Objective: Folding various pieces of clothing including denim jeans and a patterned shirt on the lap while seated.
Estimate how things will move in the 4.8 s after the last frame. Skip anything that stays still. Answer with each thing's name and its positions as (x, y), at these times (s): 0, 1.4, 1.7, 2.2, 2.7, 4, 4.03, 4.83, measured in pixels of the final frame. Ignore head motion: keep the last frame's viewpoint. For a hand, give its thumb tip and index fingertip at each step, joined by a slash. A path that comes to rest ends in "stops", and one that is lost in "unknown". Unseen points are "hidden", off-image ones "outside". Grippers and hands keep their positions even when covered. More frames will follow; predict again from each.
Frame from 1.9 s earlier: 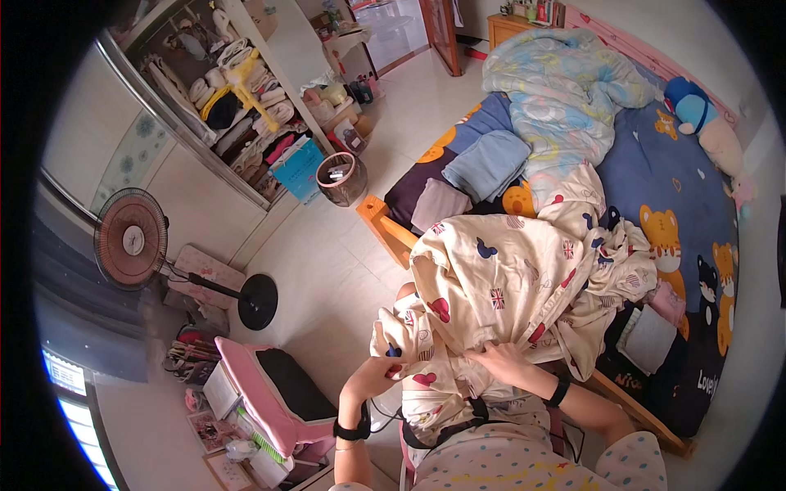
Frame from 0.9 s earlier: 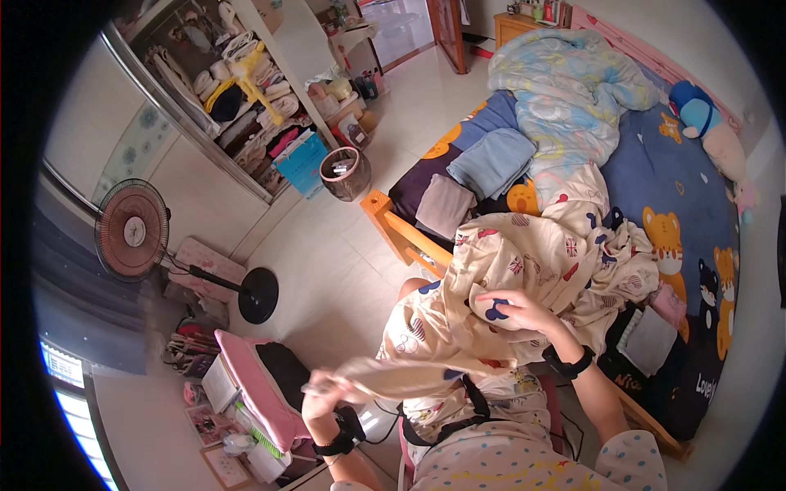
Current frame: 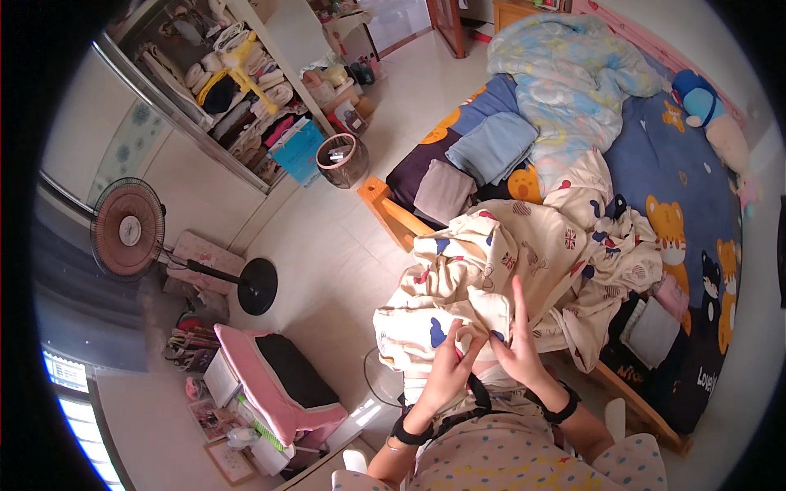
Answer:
cream patterned duvet cover: (504, 273) (510, 271) (511, 271) (510, 272) (513, 272) (556, 304) (559, 303) (543, 287)
left hand: (477, 344)/(464, 321) (472, 358)/(477, 339) (481, 361)/(485, 346) (484, 352)/(483, 339) (490, 357)/(489, 337) (436, 256)/(420, 246) (441, 253)/(423, 245) (288, 229)/(286, 230)
right hand: (498, 334)/(514, 282) (491, 346)/(489, 336) (492, 350)/(490, 339) (490, 359)/(494, 335) (495, 358)/(496, 340) (729, 367)/(740, 344) (731, 368)/(742, 347) (736, 372)/(742, 353)

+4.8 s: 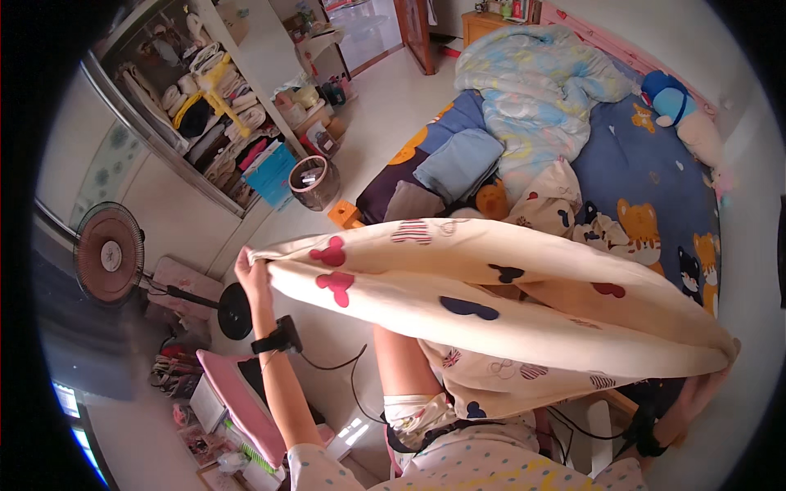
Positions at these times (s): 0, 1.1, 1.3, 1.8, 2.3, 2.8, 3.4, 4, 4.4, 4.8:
cream patterned duvet cover: (510, 301) (493, 308) (486, 312) (482, 324) (478, 309) (491, 299) (489, 306) (460, 303) (458, 307) (478, 307)
left hand: (261, 254)/(259, 255) (371, 333)/(370, 325) (344, 339)/(344, 337) (274, 326)/(274, 325) (482, 381)/(487, 320) (393, 376)/(411, 354) (260, 352)/(251, 335) (124, 374)/(121, 359) (118, 374)/(115, 360) (134, 362)/(131, 352)
right hand: (722, 362)/(727, 342) (701, 355)/(705, 345) (705, 338)/(705, 341) (672, 408)/(655, 407) (551, 356)/(540, 340) (467, 359)/(460, 337) (497, 313)/(503, 295) (536, 284)/(536, 271) (525, 307)/(534, 305) (626, 276)/(642, 268)

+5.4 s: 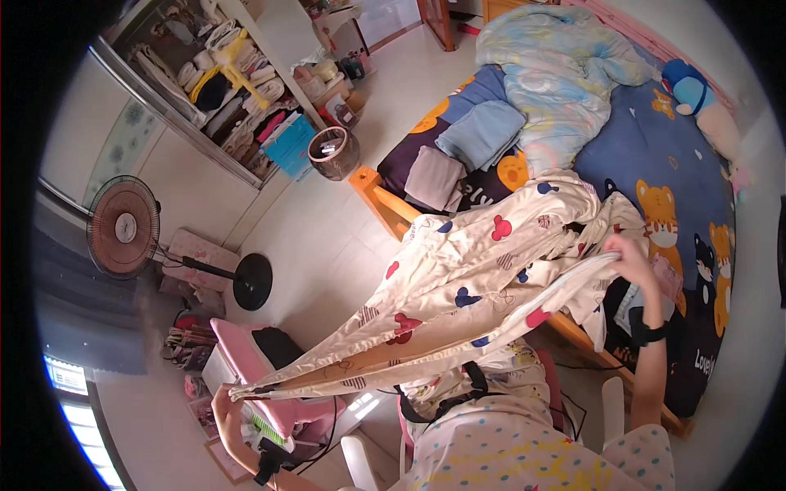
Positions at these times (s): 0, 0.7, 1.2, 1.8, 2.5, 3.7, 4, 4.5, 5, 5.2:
cream patterned duvet cover: (473, 282) (475, 281) (493, 269) (503, 254) (504, 255) (508, 255) (506, 255) (498, 261) stops
left hand: (242, 401)/(240, 394) (290, 394)/(289, 386) (437, 318)/(440, 299) (486, 288)/(483, 282) (465, 299)/(468, 300) (434, 320)/(441, 298) (420, 321)/(425, 301) (414, 325)/(419, 304) (398, 321)/(401, 304) (393, 318)/(393, 298)
right hand: (608, 265)/(608, 254) (549, 280)/(542, 267) (562, 293)/(558, 279) (555, 296)/(551, 287) (547, 260)/(544, 253) (507, 289)/(511, 277) (544, 256)/(554, 234) (562, 214)/(554, 215) (552, 216)/(544, 198) (533, 274)/(539, 253)

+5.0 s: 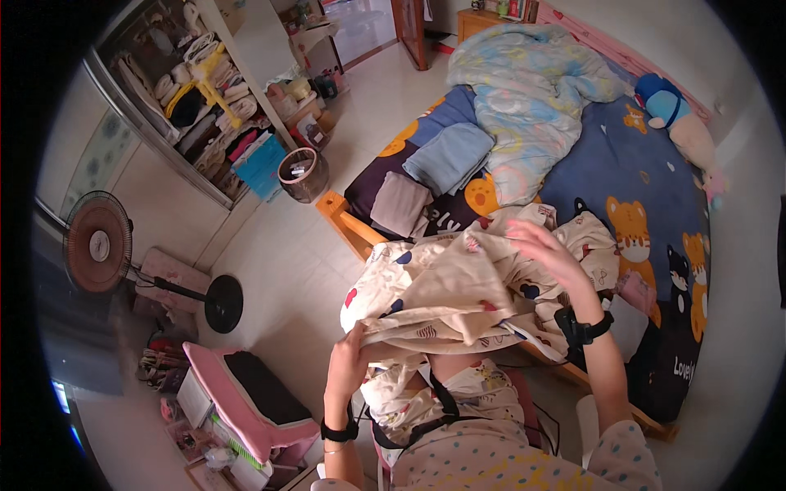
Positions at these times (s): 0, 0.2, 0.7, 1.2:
left hand: (366, 349)/(367, 332) (361, 346)/(360, 325) (417, 353)/(411, 309) (396, 327)/(402, 311)
right hand: (520, 242)/(512, 223) (501, 298)/(508, 276) (524, 267)/(528, 258) (515, 292)/(513, 286)

